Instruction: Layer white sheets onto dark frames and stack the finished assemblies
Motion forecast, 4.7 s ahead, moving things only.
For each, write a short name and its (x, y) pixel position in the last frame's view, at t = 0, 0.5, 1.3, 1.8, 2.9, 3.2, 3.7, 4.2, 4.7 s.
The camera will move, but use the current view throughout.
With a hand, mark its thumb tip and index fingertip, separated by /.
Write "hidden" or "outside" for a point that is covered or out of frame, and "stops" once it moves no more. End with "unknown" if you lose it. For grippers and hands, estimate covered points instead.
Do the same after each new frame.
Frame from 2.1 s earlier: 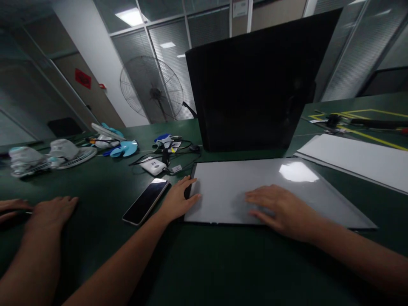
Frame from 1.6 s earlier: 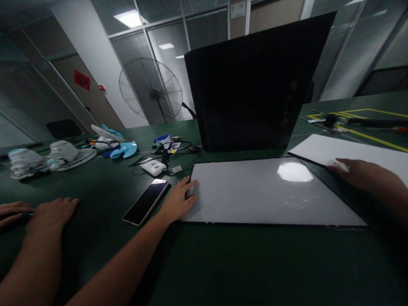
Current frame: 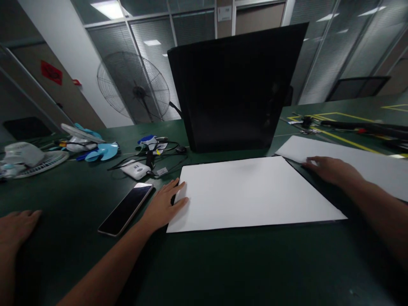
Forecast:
dark rectangular panel frame: hidden hidden hidden hidden hidden hidden (323, 221) (320, 217) (332, 197)
opaque white sheet: (245, 192) (214, 198) hidden hidden hidden hidden hidden hidden hidden
matte translucent white sheet: (312, 171) (299, 188) (243, 191) (240, 191) hidden hidden hidden hidden hidden
matte translucent white sheet: hidden (343, 157) (345, 162) (353, 168) (246, 190) (244, 190) (243, 190) (244, 187) (253, 177)
left hand: (188, 198)/(184, 183) (187, 197)/(184, 183) (187, 198)/(186, 184) (188, 198)/(185, 184) (186, 199)/(184, 183) (182, 199)/(184, 184) (180, 198)/(185, 184) (185, 202)/(187, 192) (208, 216)/(217, 210)

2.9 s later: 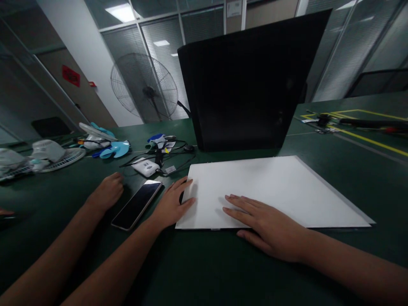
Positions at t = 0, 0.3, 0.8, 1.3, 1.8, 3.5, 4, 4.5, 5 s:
dark rectangular panel frame: hidden hidden (345, 229) (345, 225) (360, 204) outside outside (310, 214) (244, 196)
matte translucent white sheet: (258, 191) (256, 191) (254, 191) (257, 188) (267, 178) hidden hidden outside (365, 154)
left hand: (195, 198)/(192, 181) (190, 197)/(192, 183) (189, 196)/(193, 182) (194, 201)/(196, 191) (218, 216)/(228, 211) (378, 130)/(379, 136) outside/(369, 97) (223, 240)/(246, 227) (218, 239)/(222, 206)
right hand: (241, 237)/(222, 212) (242, 240)/(223, 211) (245, 232)/(232, 214) (258, 242)/(242, 230) (267, 229)/(254, 217) unknown

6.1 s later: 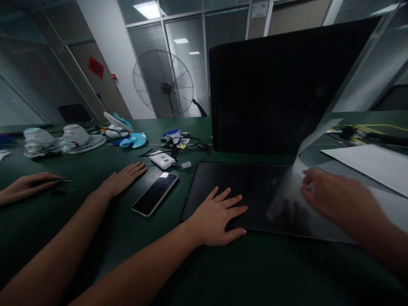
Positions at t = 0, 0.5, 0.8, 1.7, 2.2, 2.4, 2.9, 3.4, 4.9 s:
dark rectangular panel frame: (261, 196) (355, 213) (278, 232) stops
opaque white sheet: (373, 164) (373, 164) (373, 164) (373, 164) (373, 164) (373, 164) (373, 164) (373, 164) (359, 193)
matte translucent white sheet: (370, 162) (370, 162) (370, 162) outside (296, 194) (288, 195) (276, 196) (273, 195) (245, 197)
matte translucent white sheet: (325, 191) (269, 197) (269, 195) (269, 195) (252, 221) (237, 228) (237, 228) (237, 228) hidden
left hand: (246, 234)/(248, 209) (248, 235)/(245, 214) (240, 233)/(239, 200) (242, 231)/(242, 201) (244, 224)/(229, 220) (237, 217)/(225, 189) (214, 188)/(210, 181) (208, 188)/(207, 180) (208, 186)/(210, 177)
right hand: (307, 188)/(309, 187) (250, 231)/(243, 210) (316, 171)/(318, 166) (339, 177)/(347, 182) (269, 216)/(255, 206) (268, 221)/(253, 210) (259, 232)/(257, 223) (257, 229)/(250, 216) (288, 194)/(288, 193)

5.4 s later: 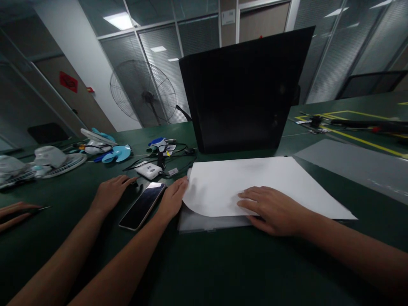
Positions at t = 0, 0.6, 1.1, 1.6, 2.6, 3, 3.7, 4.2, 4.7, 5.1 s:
dark rectangular panel frame: (279, 158) (279, 158) (279, 158) (279, 158) (279, 158) (279, 158) (279, 158) (329, 189) (336, 211) (344, 198)
glossy translucent film: (363, 166) (363, 166) (363, 166) (383, 169) (258, 193) (253, 191) (258, 191) (255, 190) (256, 182) (254, 178)
opaque white sheet: (255, 187) (253, 191) (253, 190) (249, 191) (252, 191) (253, 191) (258, 191) (255, 190) (256, 182) (254, 178)
right hand: (252, 219)/(238, 207) (254, 227)/(239, 212) (257, 202)/(247, 192) (319, 162)/(333, 161) (232, 236)/(222, 204) (250, 216)/(238, 193) (258, 239)/(233, 204) (251, 228)/(245, 223) (257, 224)/(248, 217) (264, 216)/(254, 210)

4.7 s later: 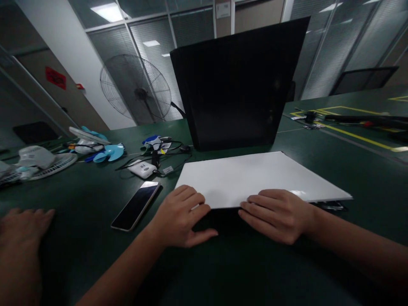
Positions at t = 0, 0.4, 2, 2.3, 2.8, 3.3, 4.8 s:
dark rectangular panel frame: (328, 206) (337, 192) (333, 217) (286, 217) (238, 188) (229, 190) (256, 215)
glossy translucent film: (249, 178) (246, 175) outside outside (372, 154) (274, 165) (245, 187)
opaque white sheet: (249, 178) (246, 175) outside outside outside outside (354, 149)
left hand: (214, 226)/(209, 210) (211, 202)/(216, 197) (273, 252)/(272, 241) (235, 276)/(245, 216) (196, 192)/(191, 180) (191, 188)/(188, 178) (198, 198)/(191, 180)
right hand: (251, 221)/(242, 214) (257, 213)/(247, 207) (359, 295)/(328, 247) (316, 167)/(317, 152) (346, 155)/(357, 160) (278, 170)/(278, 161) (330, 163)/(336, 164)

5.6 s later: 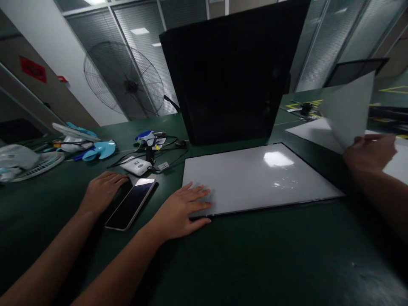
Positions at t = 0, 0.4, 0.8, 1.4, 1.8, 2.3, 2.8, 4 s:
glossy translucent film: (249, 177) (251, 176) (251, 177) (249, 177) (199, 204) hidden hidden hidden
opaque white sheet: (335, 131) (329, 127) (356, 148) (329, 138) (257, 175) (249, 176) (250, 178) (237, 208)
matte translucent white sheet: (319, 132) (319, 132) (319, 132) (319, 132) (319, 132) (319, 132) (357, 145) (250, 177)
left hand: (207, 223)/(212, 206) (202, 206)/(205, 190) (193, 186)/(196, 182) (192, 186)/(192, 178) (156, 180)/(161, 176) (129, 182)/(131, 182) (195, 191)/(194, 180) (187, 183)/(188, 175)

